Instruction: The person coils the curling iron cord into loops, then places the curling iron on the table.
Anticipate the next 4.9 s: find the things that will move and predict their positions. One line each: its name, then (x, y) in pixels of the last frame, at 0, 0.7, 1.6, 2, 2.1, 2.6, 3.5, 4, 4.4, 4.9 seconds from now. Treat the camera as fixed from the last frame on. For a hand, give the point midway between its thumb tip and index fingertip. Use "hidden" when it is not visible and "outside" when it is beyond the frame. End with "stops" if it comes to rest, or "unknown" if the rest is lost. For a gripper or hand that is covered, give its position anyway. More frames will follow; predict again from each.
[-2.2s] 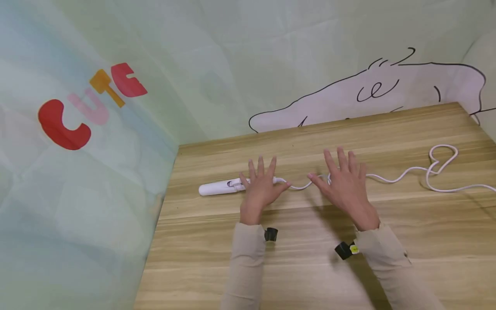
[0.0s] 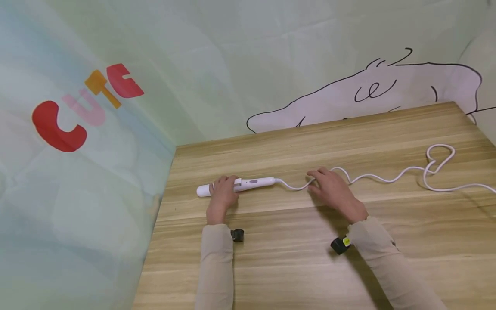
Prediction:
white curling iron with cord: (237, 185) (237, 184) (260, 190) (265, 196) (265, 196) (256, 188) (255, 179) (258, 184) (265, 193) (260, 191)
left hand: (230, 185) (229, 184) (250, 190) (255, 194) (256, 195) (250, 188) (249, 181) (253, 190) (258, 198) (256, 196)
right hand: (298, 179) (306, 177) (297, 177) (293, 174) (291, 173) (288, 181) (290, 187) (295, 183) (295, 174) (291, 175)

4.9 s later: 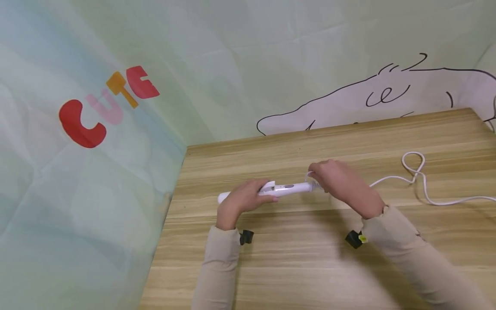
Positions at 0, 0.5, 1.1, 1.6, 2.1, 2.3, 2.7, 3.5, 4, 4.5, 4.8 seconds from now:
white curling iron with cord: (269, 192) (258, 185) (260, 187) (262, 189) (266, 192) (270, 196) (269, 196) (260, 188) (258, 186) (262, 188) (265, 190)
left hand: (265, 196) (254, 188) (256, 190) (258, 192) (262, 196) (263, 199) (264, 200) (256, 192) (255, 189) (259, 192) (259, 195)
right hand: (299, 177) (290, 196) (292, 196) (295, 190) (297, 182) (298, 176) (299, 175) (287, 187) (288, 202) (290, 194) (299, 185)

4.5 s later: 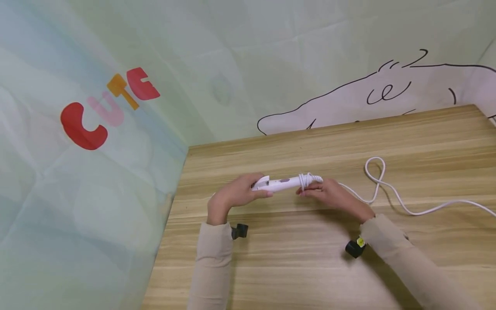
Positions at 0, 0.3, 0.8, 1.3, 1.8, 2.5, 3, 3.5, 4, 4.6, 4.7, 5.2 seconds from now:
white curling iron with cord: (262, 188) (265, 190) (268, 192) (267, 190) (260, 188) (260, 186) (264, 191) (271, 195) (271, 195) (262, 188) (261, 188) (265, 189)
left hand: (259, 191) (259, 194) (263, 197) (262, 194) (256, 191) (258, 190) (259, 196) (265, 200) (266, 198) (258, 192) stops
right hand: (290, 193) (299, 184) (297, 170) (295, 172) (290, 194) (286, 200) (297, 187) (297, 172) (295, 170) (289, 192) (288, 196) (287, 197)

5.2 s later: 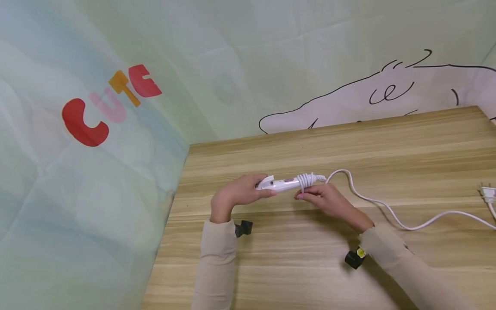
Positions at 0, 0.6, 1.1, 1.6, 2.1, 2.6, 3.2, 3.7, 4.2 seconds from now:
white curling iron with cord: (267, 188) (269, 191) (275, 194) (275, 193) (270, 187) (266, 185) (270, 187) (274, 190) (279, 196)
left hand: (261, 191) (263, 196) (268, 199) (270, 197) (267, 191) (263, 188) (265, 191) (267, 195) (273, 200)
right hand: (288, 196) (304, 186) (297, 177) (297, 172) (293, 177) (290, 194) (293, 193) (303, 186) (298, 179)

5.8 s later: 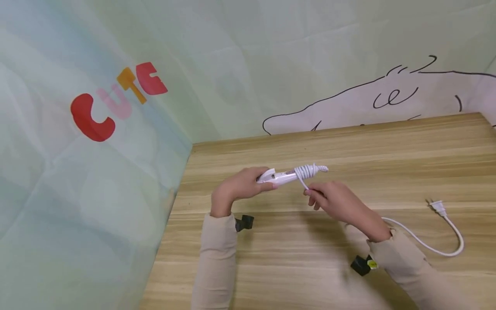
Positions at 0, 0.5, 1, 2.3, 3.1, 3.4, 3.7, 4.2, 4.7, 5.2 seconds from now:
white curling iron with cord: (268, 181) (270, 181) (268, 180) (284, 192) (276, 184) (274, 182) (278, 183) (285, 194) (291, 199) (288, 195)
left hand: (264, 185) (264, 185) (263, 185) (279, 194) (272, 187) (269, 184) (272, 187) (278, 198) (284, 204) (283, 198)
right hand: (295, 196) (299, 189) (310, 191) (305, 180) (298, 193) (297, 200) (300, 195) (308, 184) (307, 178) (304, 179)

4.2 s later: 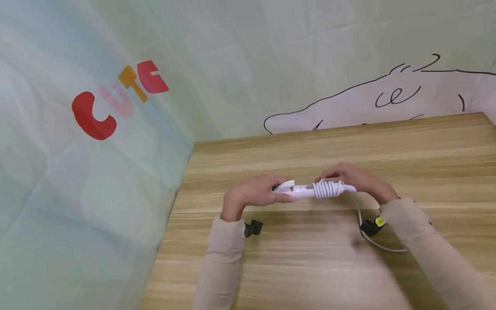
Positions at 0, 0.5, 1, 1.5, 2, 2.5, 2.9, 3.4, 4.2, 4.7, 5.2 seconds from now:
white curling iron with cord: (287, 193) (293, 198) (289, 194) (278, 182) (285, 185) (287, 189) (294, 197) (294, 198) (283, 184) (286, 188) (290, 193)
left hand: (280, 198) (286, 203) (285, 197) (274, 185) (279, 189) (280, 194) (286, 203) (289, 201) (277, 186) (280, 191) (282, 198)
right hand: (309, 183) (309, 178) (306, 178) (299, 201) (297, 194) unknown

